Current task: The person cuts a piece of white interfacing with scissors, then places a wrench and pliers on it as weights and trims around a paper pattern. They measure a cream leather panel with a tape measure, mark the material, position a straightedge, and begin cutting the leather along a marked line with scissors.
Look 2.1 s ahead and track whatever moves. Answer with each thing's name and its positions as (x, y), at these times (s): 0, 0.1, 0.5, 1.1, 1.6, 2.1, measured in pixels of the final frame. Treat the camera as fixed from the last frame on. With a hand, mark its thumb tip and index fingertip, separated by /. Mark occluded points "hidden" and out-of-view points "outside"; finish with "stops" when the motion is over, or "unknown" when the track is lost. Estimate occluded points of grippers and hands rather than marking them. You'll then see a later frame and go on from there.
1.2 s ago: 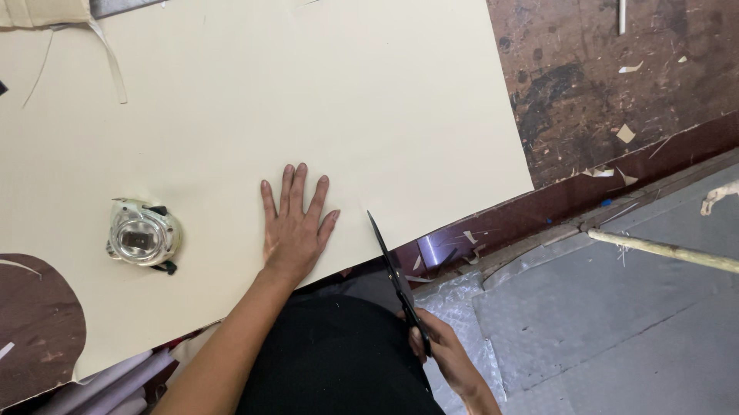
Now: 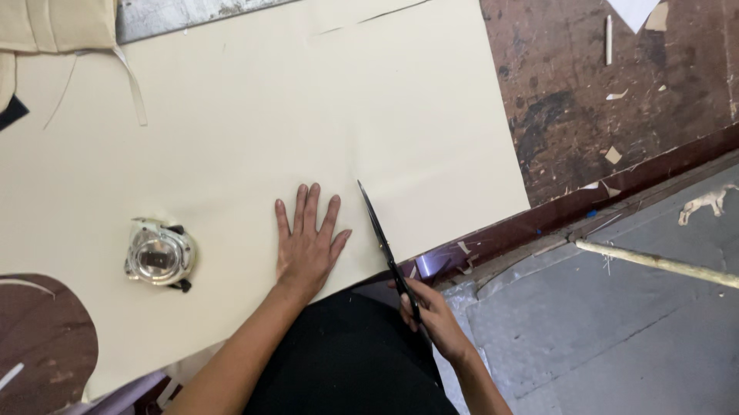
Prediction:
large black scissors: (391, 263) (390, 260) (385, 244) (379, 223) (371, 202) (361, 181)
right hand: (402, 297)/(391, 287) (401, 295)/(390, 285) (393, 277)/(383, 271) (385, 253)/(374, 251) (378, 233)/(366, 232) (370, 213)/(358, 212)

